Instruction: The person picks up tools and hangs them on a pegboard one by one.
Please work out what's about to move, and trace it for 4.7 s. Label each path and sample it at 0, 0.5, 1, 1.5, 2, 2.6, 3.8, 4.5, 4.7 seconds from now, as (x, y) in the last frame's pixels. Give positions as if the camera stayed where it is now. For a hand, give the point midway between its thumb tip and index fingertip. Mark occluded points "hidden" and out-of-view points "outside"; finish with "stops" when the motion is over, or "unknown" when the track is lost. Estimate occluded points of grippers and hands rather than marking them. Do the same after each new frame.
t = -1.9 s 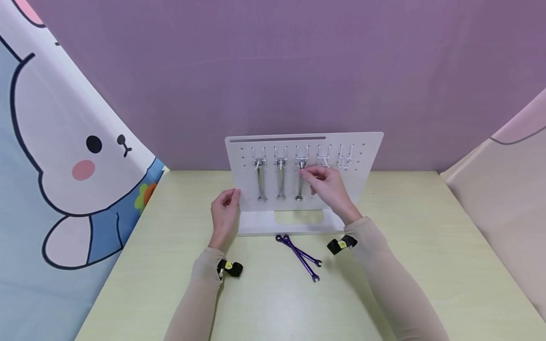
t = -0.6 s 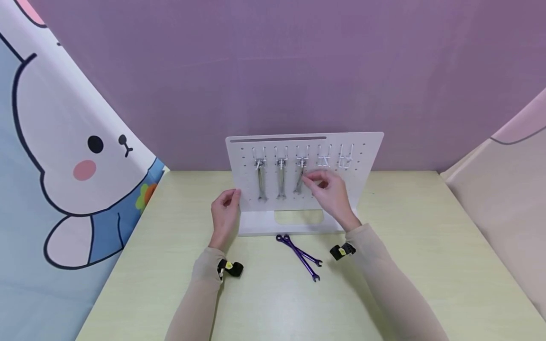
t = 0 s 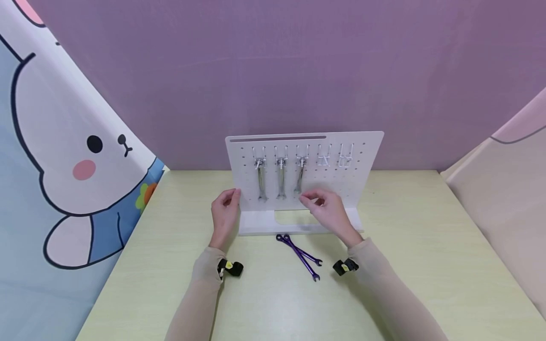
purple combination wrench: (301, 258) (301, 258) (301, 258) (302, 258) (304, 257) (305, 256) (308, 242) (312, 227) (314, 222)
right hand: (299, 199) (294, 222) (292, 242) (291, 252) (292, 253) (294, 252) (298, 237) (303, 220) (306, 214)

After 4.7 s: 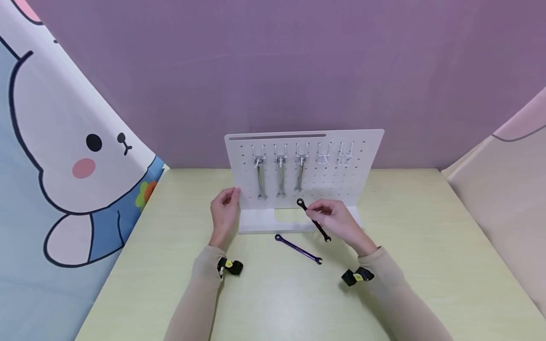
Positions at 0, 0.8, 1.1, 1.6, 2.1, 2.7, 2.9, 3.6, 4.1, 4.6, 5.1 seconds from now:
purple combination wrench: (314, 221) (319, 207) (322, 203) (327, 199) (330, 193) (330, 189) (330, 188) (327, 185) (325, 183) (323, 177) (322, 176)
right hand: (305, 213) (314, 198) (318, 194) (323, 189) (328, 183) (328, 178) (327, 177) (325, 174) stops

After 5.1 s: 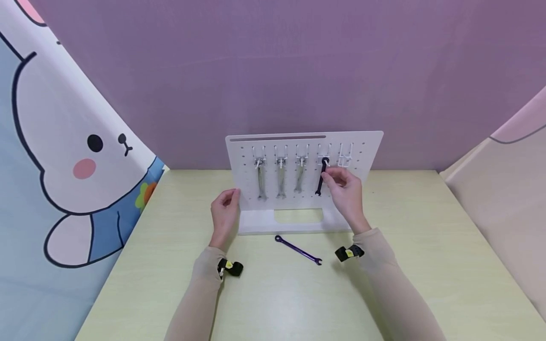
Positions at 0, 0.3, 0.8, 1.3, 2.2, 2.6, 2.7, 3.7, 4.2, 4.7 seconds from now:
purple combination wrench: (299, 250) (299, 250) (299, 250) (299, 250) (299, 250) (299, 251) (299, 251) (298, 254) (302, 246) (310, 233)
right hand: (323, 173) (323, 175) (320, 183) (308, 204) (292, 244) (292, 252) (292, 253) (293, 257) (296, 249) (305, 233)

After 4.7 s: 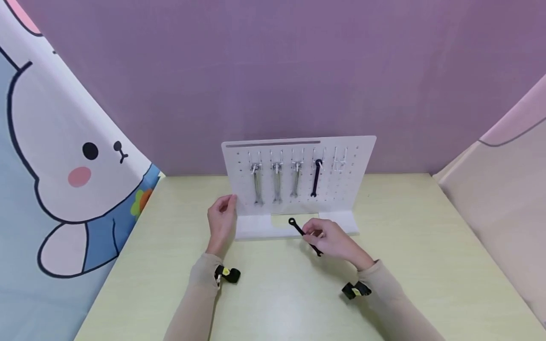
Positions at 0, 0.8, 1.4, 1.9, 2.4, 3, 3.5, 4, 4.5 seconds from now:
purple combination wrench: (306, 237) (322, 214) (342, 191) (343, 190) (342, 192) (341, 191) (337, 184) (336, 180) (335, 179)
right hand: (302, 237) (319, 211) (341, 186) (341, 183) (339, 185) (338, 185) (335, 179) stops

